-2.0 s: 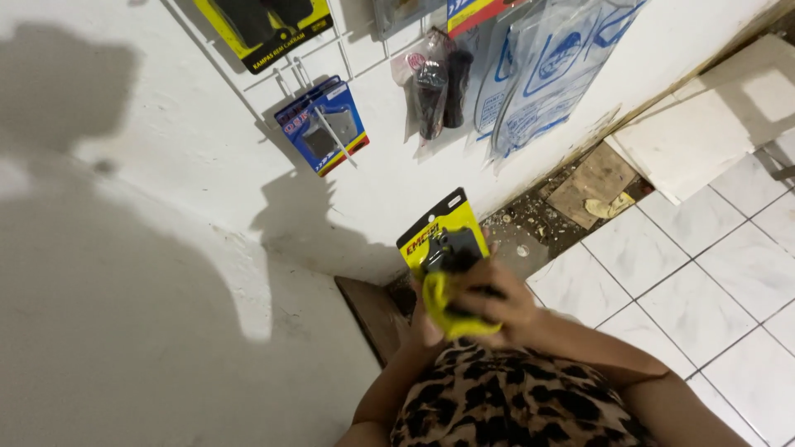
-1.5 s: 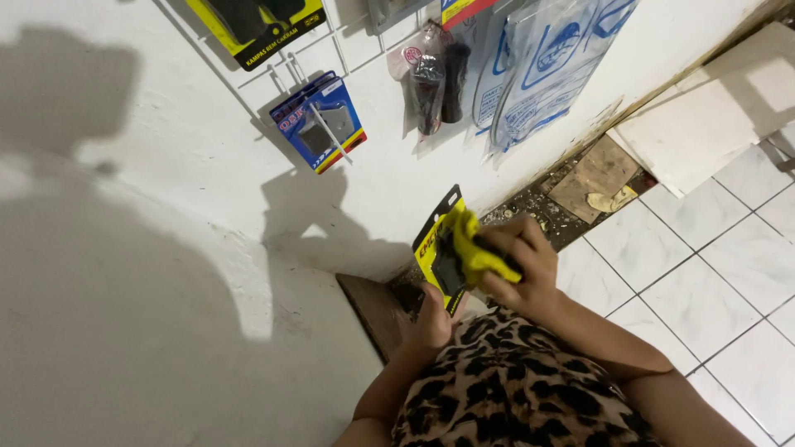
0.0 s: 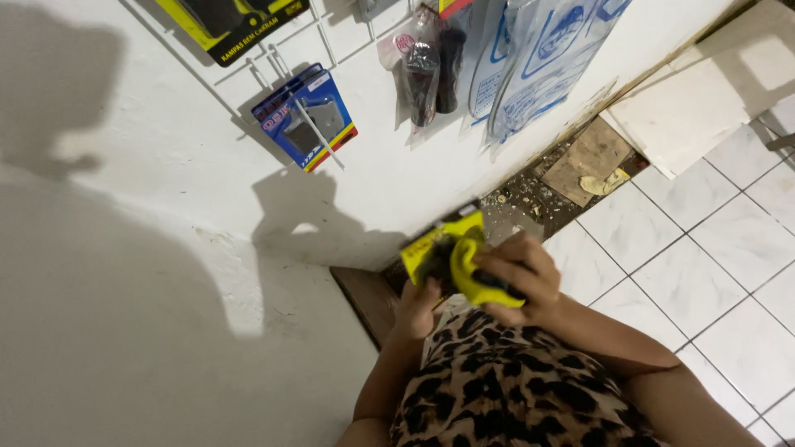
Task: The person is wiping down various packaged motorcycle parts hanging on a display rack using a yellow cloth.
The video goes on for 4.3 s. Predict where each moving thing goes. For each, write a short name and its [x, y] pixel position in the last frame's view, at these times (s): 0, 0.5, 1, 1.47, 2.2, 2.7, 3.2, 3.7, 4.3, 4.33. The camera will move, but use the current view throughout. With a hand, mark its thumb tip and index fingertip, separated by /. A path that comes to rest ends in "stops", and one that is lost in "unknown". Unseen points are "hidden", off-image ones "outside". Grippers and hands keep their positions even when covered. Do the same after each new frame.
yellow and black cloth: [479, 276] [491, 277] [501, 276] [504, 253] [495, 262] [488, 258] [501, 261] [518, 256] [463, 253] [460, 259]
yellow EMCIBI brake pad package: [443, 252] [428, 255] [439, 260] [453, 272] [463, 285] [455, 281] [450, 272] [453, 259] [441, 251] [440, 248]
left hand: [437, 290]/[448, 273] [415, 278]/[437, 259] [419, 277]/[439, 269] [445, 294]/[447, 290] [447, 299]/[450, 310] [440, 297]/[441, 306] [451, 282]/[441, 306] [447, 272]/[409, 223] [410, 266]/[440, 251] [411, 264]/[434, 257]
right hand: [486, 296]/[481, 261] [494, 283]/[488, 256] [502, 278]/[495, 254] [504, 265]/[499, 238] [492, 271]/[482, 249] [485, 269]/[471, 246] [495, 271]/[482, 247] [500, 258]/[502, 231] [461, 283]/[453, 246] [458, 289]/[451, 254]

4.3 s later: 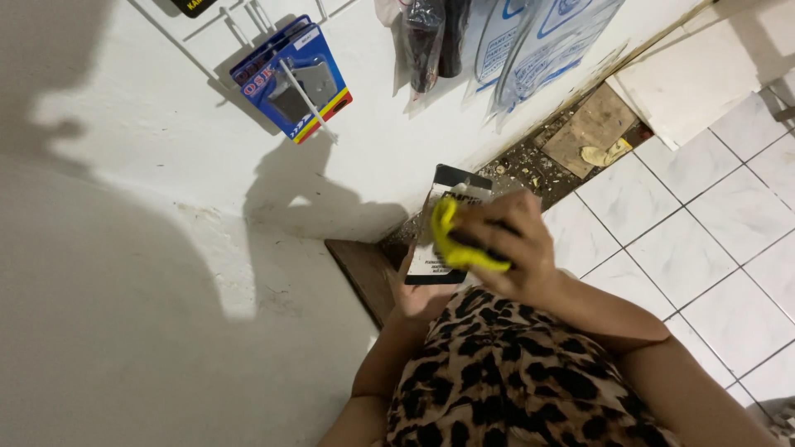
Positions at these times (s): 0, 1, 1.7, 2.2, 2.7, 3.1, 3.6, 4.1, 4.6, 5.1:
yellow and black cloth: [463, 240] [450, 260] [435, 286] [457, 246] [462, 244] [462, 285] [453, 281] [463, 278] [565, 171] [499, 235]
yellow EMCIBI brake pad package: [441, 225] [459, 216] [467, 226] [454, 215] [442, 221] [428, 215] [425, 213] [437, 215] [451, 219] [467, 265]
left hand: [410, 241]/[435, 235] [453, 280]/[425, 246] [456, 275]/[436, 238] [411, 249]/[433, 235] [430, 259]/[412, 244] [393, 235]/[417, 212] [393, 225]/[417, 210] [407, 241]/[434, 220] [429, 223]/[443, 211] [465, 245]/[477, 232]
right hand: [460, 271]/[453, 234] [455, 283]/[438, 248] [441, 301]/[425, 266] [454, 270]/[443, 239] [461, 262]/[450, 230] [456, 291]/[445, 271] [456, 291]/[445, 268] [468, 289]/[455, 263] [561, 180]/[572, 149] [502, 253]/[496, 221]

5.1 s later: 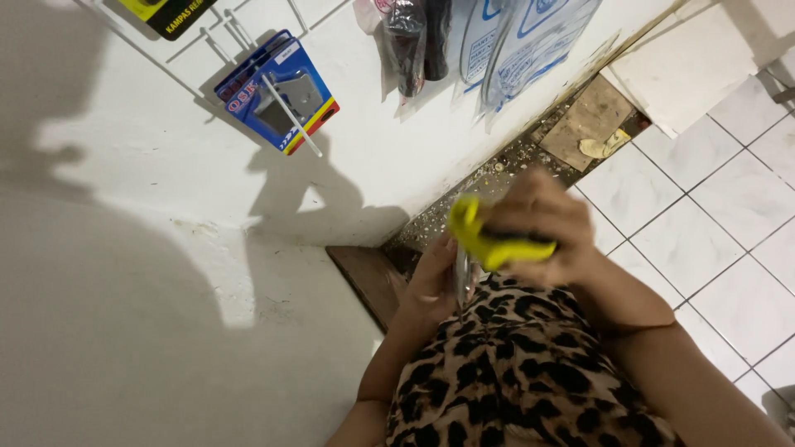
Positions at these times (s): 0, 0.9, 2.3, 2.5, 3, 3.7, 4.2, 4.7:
yellow and black cloth: [493, 238] [460, 283] [534, 206] [486, 253] [459, 282] [460, 274] [456, 271] [450, 281]
yellow EMCIBI brake pad package: [465, 269] [451, 240] [444, 248] [443, 247] [409, 242] [418, 244] [412, 244] [404, 242]
left hand: [461, 249]/[473, 235] [446, 245]/[470, 247] [402, 240]/[456, 210] [424, 244]/[465, 220] [390, 268]/[392, 206] [421, 252]/[402, 208] [434, 261]/[402, 224] [404, 254]/[395, 210]
right hand: [496, 256]/[489, 224] [475, 292]/[457, 259] [534, 207]/[536, 178] [493, 256]/[486, 228] [457, 288]/[448, 266] [454, 287]/[454, 261] [455, 279]/[456, 256] [455, 302]/[449, 279]

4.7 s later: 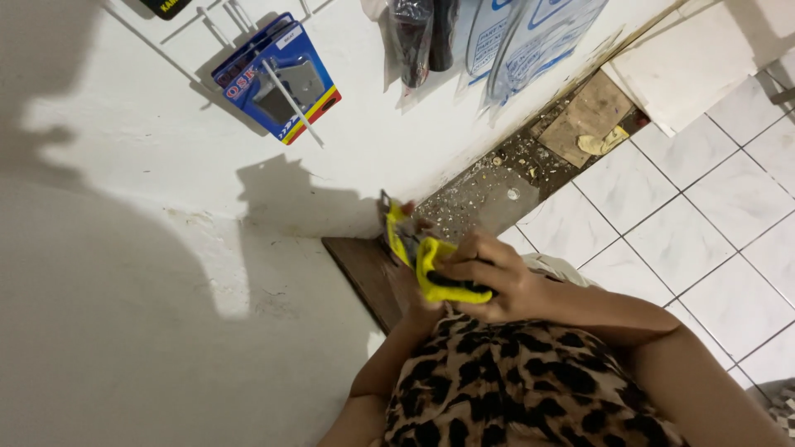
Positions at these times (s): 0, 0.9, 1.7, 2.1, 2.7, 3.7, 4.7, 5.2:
yellow and black cloth: [447, 276] [487, 238] [446, 274] [507, 216] [466, 243] [492, 218] [496, 225] [483, 245]
yellow EMCIBI brake pad package: [401, 236] [411, 235] [385, 261] [413, 247] [440, 260] [450, 244] [451, 256] [454, 265]
left hand: [401, 248]/[392, 204] [369, 237]/[413, 185] [385, 315]/[364, 211] [373, 283]/[394, 198] [429, 270]/[433, 226] [456, 271]/[440, 244] [460, 269]/[453, 227] [453, 269]/[454, 209]
right hand: [452, 297]/[446, 274] [481, 256]/[473, 235] [448, 286]/[437, 262] [506, 219]/[499, 196] [466, 262]/[454, 236] [485, 237]/[476, 207] [489, 244]/[490, 199] [482, 270]/[469, 235]

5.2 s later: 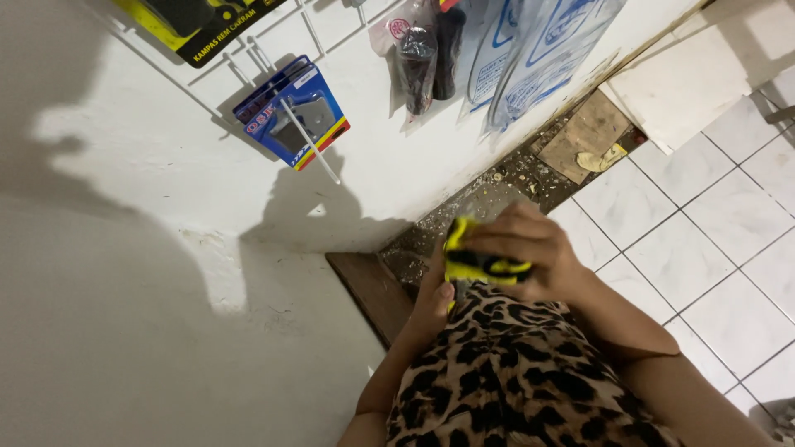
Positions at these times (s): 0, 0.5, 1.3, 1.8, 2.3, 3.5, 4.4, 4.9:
yellow and black cloth: [482, 258] [474, 233] [464, 249] [478, 271] [487, 228] [481, 270] [521, 220] [507, 249]
yellow EMCIBI brake pad package: [453, 277] [453, 264] [435, 260] [453, 232] [451, 258] [448, 254] [460, 238] [472, 225]
left hand: [453, 281]/[454, 222] [445, 274]/[444, 244] [432, 273]/[436, 228] [450, 288]/[451, 221] [446, 278]/[465, 243] [444, 285]/[461, 245] [420, 251]/[452, 222] [466, 261]/[458, 221]
right hand: [481, 283]/[468, 248] [467, 261]/[459, 223] [463, 273]/[453, 235] [477, 284]/[468, 247] [482, 256]/[473, 221] [482, 283]/[467, 252] [516, 230]/[512, 201] [517, 270]/[499, 229]

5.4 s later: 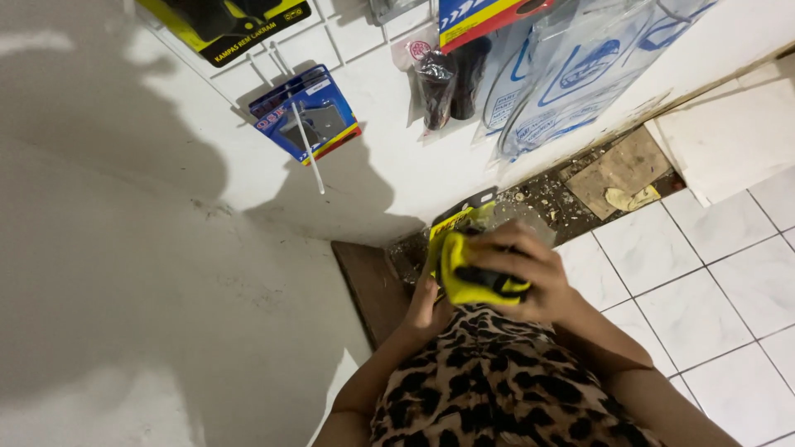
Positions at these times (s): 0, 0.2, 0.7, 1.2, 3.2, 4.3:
yellow and black cloth: [478, 274] [511, 241] [530, 242] [582, 180] [552, 197] [519, 231]
yellow EMCIBI brake pad package: [455, 232] [464, 238] [504, 195] [521, 217] [499, 201] [502, 179]
left hand: [459, 287]/[443, 234] [443, 280]/[463, 233] [479, 250]/[485, 207] [508, 248]/[505, 203] [503, 245]/[484, 227] [495, 228]/[507, 187]
right hand: [488, 300]/[472, 257] [505, 261]/[505, 221] [531, 260]/[526, 217] [570, 214]/[564, 170] [548, 227]/[549, 192] [522, 253]/[530, 219]

